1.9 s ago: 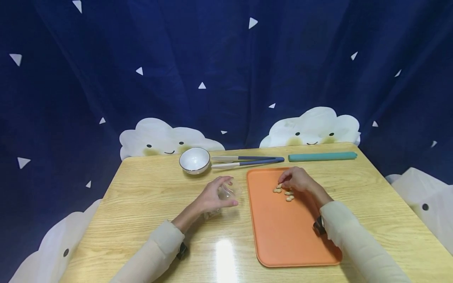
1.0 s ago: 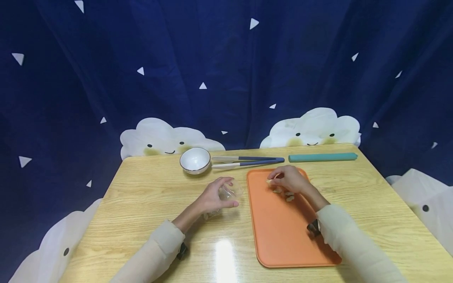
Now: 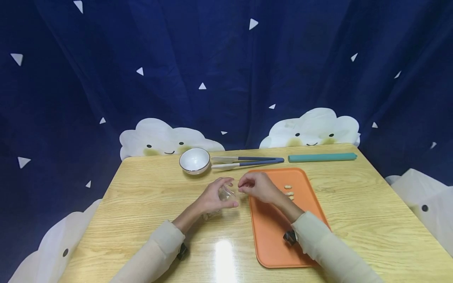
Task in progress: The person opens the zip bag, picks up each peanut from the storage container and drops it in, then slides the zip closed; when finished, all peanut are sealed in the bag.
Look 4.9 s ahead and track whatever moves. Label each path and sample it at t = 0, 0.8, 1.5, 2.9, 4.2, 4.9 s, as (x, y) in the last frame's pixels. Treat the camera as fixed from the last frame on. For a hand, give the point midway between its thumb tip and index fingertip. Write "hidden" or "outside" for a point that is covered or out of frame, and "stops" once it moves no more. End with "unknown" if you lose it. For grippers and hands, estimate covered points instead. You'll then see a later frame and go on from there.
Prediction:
peanut in shell: (277, 191) (277, 191) (277, 192) (245, 184) hidden hidden
right hand: (241, 188) (271, 185) (281, 190) (248, 183) (275, 180) (289, 186)

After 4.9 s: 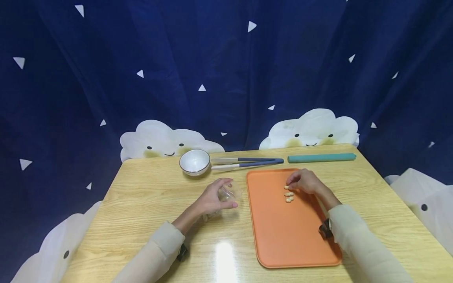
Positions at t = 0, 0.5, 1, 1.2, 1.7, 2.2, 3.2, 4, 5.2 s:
peanut in shell: (287, 187) (282, 184) (265, 183) (256, 184) (234, 188) hidden hidden hidden hidden
peanut in shell: (289, 194) (289, 194) (289, 194) (289, 194) (289, 194) (289, 194) (289, 195) (287, 190) (240, 186)
right hand: (289, 186) (285, 182) (268, 182) (259, 184) (239, 188) (243, 189) (290, 190) (291, 188) (243, 184)

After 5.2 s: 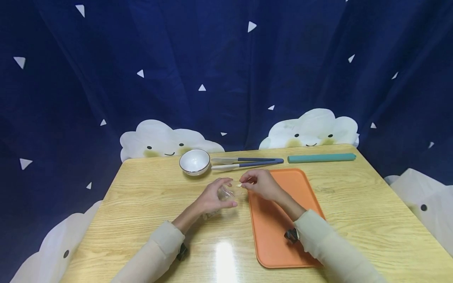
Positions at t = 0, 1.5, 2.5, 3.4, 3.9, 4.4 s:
peanut in shell: hidden (288, 198) (275, 186) (231, 188) hidden hidden
right hand: (243, 184) (285, 196) (278, 187) (236, 186) (234, 195) (241, 193)

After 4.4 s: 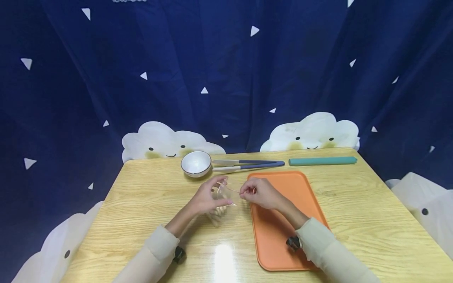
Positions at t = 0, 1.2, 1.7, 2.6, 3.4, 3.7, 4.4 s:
clear zip bag: (224, 202) (230, 200) (230, 200) (232, 202) stops
left hand: (231, 188) (220, 188) (219, 187) (227, 188) (233, 190) (233, 192) (224, 192)
right hand: (243, 196) (244, 185) (244, 184) (239, 187) (234, 191) (236, 191) (246, 188)

